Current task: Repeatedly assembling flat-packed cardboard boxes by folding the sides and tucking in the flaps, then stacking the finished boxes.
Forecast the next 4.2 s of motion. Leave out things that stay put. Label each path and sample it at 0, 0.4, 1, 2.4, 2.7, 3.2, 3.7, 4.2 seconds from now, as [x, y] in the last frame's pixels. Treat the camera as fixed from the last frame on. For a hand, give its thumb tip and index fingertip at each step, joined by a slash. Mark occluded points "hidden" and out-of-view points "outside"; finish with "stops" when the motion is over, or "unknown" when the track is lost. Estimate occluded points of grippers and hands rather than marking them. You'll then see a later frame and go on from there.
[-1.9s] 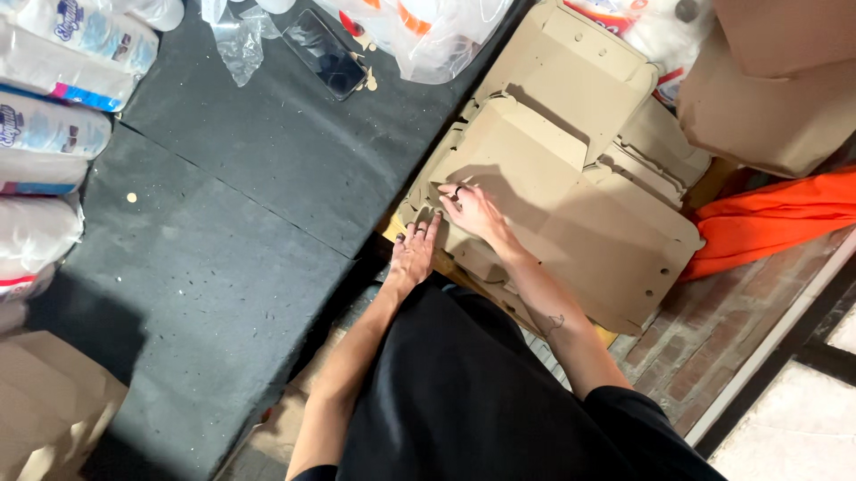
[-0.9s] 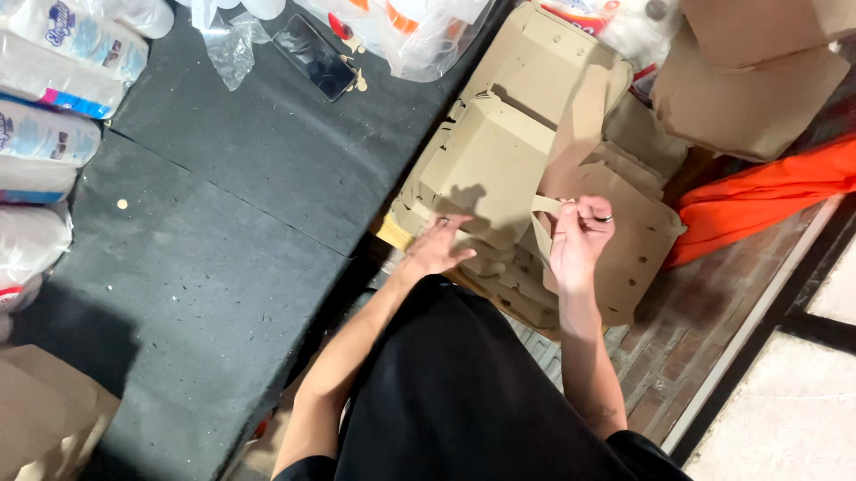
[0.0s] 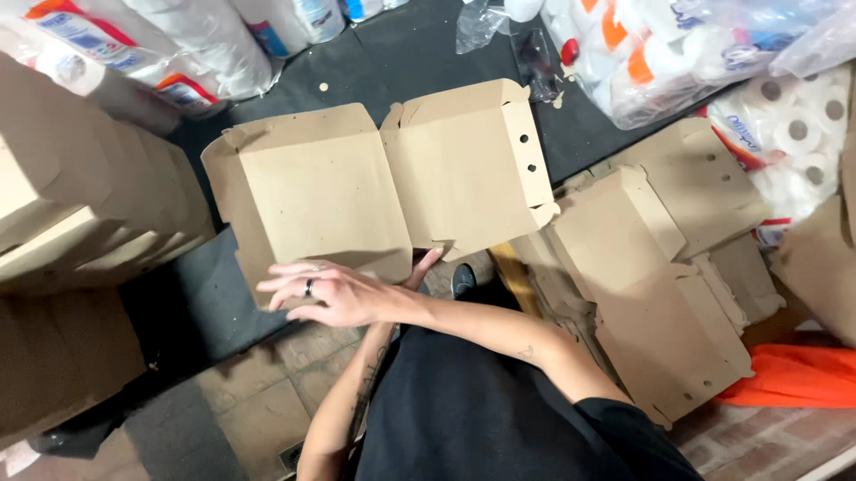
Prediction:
brown cardboard pizza box: [388, 187] [385, 193] [388, 185] [419, 157] [412, 158] [416, 157] [412, 153] [424, 165]
left hand: [451, 293]/[449, 283] [415, 290]/[417, 275] [413, 242]/[406, 240] [333, 275]/[338, 267] [349, 262]/[344, 250] [350, 257]/[335, 254] [366, 247]/[360, 242] [310, 205]/[327, 187]
right hand: [282, 315]/[272, 306] [437, 282]/[424, 232] [443, 231]/[439, 220] [401, 236]/[402, 237] [404, 229]/[404, 238] [399, 228]/[405, 237] [398, 225]/[402, 237] [448, 261]/[441, 262]

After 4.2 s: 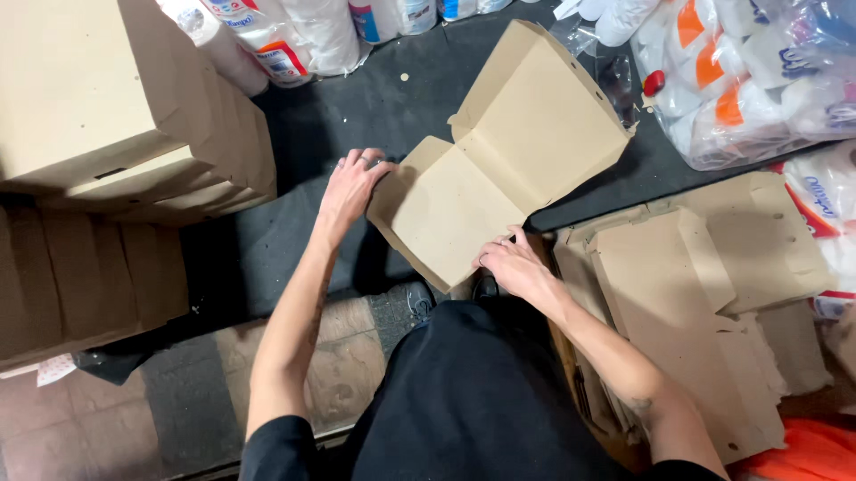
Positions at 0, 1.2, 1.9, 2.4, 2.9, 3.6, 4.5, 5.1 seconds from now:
brown cardboard pizza box: [488, 167] [426, 145] [428, 142] [468, 157] [460, 152] [451, 143] [427, 128] [425, 134]
left hand: [372, 185]/[392, 171] [474, 213]/[459, 210] [460, 230]/[462, 207] [436, 224]/[431, 223] [431, 219]/[430, 220] [385, 264]/[394, 238] [470, 235]/[466, 233] [460, 229]/[457, 233]
right hand: [491, 265]/[484, 266] [536, 246]/[539, 243] [513, 228]/[511, 215] [541, 216]/[534, 212] [469, 217]/[472, 213] [471, 207]/[472, 205] [493, 238]/[490, 233] [485, 232]/[481, 227]

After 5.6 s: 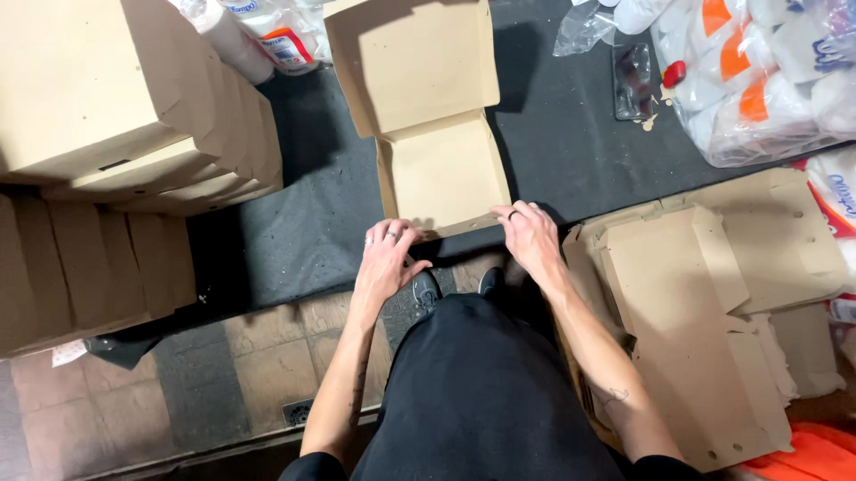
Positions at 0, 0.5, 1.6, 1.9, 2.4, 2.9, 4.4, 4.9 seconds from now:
brown cardboard pizza box: [428, 123] [434, 123] [437, 119] [437, 119] [438, 118] [443, 175] [417, 179] [86, 85]
left hand: [427, 266]/[421, 237] [406, 243]/[408, 241] [400, 245]/[409, 238] [393, 249]/[411, 236] [397, 251]/[413, 243] [354, 228]/[393, 234] [393, 239]/[370, 241] [127, 169]/[99, 177]
right hand: [498, 220]/[494, 213] [503, 216]/[497, 209] [492, 188]/[493, 180] [490, 106]/[506, 78] [488, 120]/[504, 91] [540, 184]/[512, 205] [459, 245]/[475, 210] [455, 250]/[450, 236]

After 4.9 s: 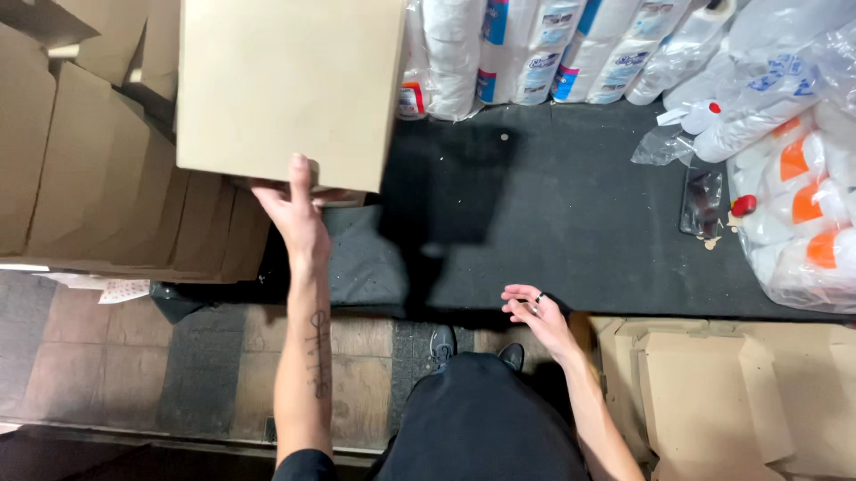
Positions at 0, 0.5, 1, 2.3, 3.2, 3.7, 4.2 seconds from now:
brown cardboard pizza box: [288, 87] [301, 66] stops
brown cardboard pizza box: [716, 428] [716, 428] [741, 423] outside [548, 240] [554, 237] [563, 227]
left hand: [298, 151]/[266, 153] [420, 227]/[410, 227] [497, 293]/[491, 294] [546, 317]/[541, 313] [500, 344]/[491, 347] [531, 296]/[528, 292] [539, 279]/[531, 277]
right hand: [510, 302]/[507, 290] [557, 330]/[557, 325] [641, 390]/[645, 389] outside [500, 300]/[478, 285] [592, 300]/[595, 280] [580, 284]/[586, 285]

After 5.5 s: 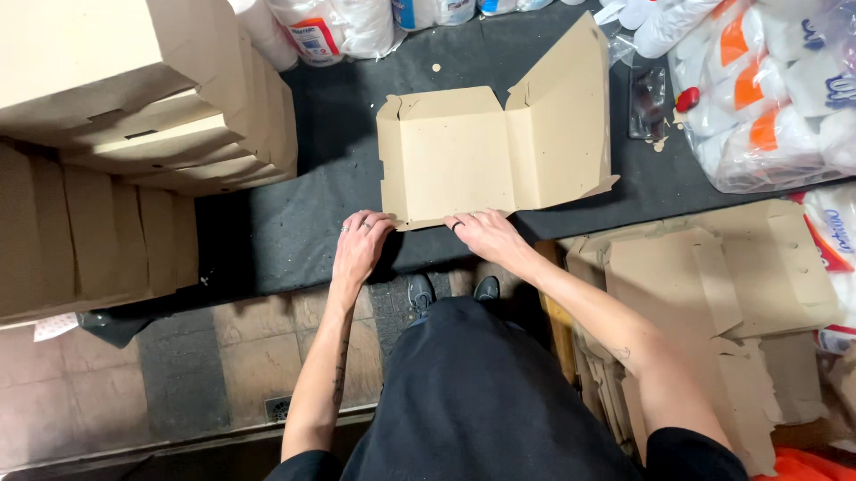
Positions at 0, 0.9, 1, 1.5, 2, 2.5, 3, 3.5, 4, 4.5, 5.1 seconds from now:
brown cardboard pizza box: [508, 154] [511, 147] [511, 147] [517, 162] [530, 163] [459, 136] [453, 140] [449, 142] [498, 156] stops
left hand: [392, 228]/[391, 225] [415, 219]/[415, 214] [425, 217]/[422, 213] [383, 170]/[405, 162] [430, 206]/[450, 182] [490, 226]/[475, 214] [502, 215]/[486, 210] [501, 218]/[490, 215] [458, 226]/[451, 225] [454, 205]/[445, 217] [463, 214]/[459, 221]
right hand: [461, 227]/[453, 224] [458, 210]/[451, 206] [458, 211]/[451, 208] [481, 247]/[466, 250] [542, 264]/[523, 260] [511, 271]/[520, 235] [552, 247]/[550, 242] [531, 229]/[535, 225] [551, 224]/[540, 213] [507, 224]/[504, 220] [496, 219]/[501, 219]

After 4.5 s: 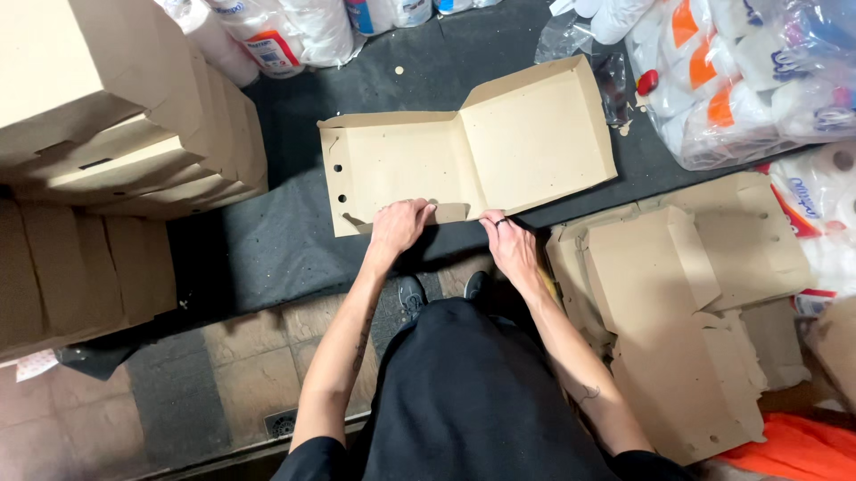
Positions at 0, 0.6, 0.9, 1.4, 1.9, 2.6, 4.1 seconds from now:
brown cardboard pizza box: [468, 158] [465, 156] [463, 159] [460, 157] [451, 142] [451, 134] [441, 130]
left hand: [430, 207]/[423, 219] [439, 215]/[436, 222] [440, 216]/[444, 219] [441, 219]/[442, 210] [386, 272]/[391, 256] [468, 254]/[463, 252] [364, 243]/[373, 240]
right hand: [484, 221]/[482, 218] [473, 217]/[478, 216] [474, 216]/[478, 216] [464, 217]/[470, 218] [479, 204]/[478, 182] [488, 257]/[485, 254] [465, 241]/[460, 231]

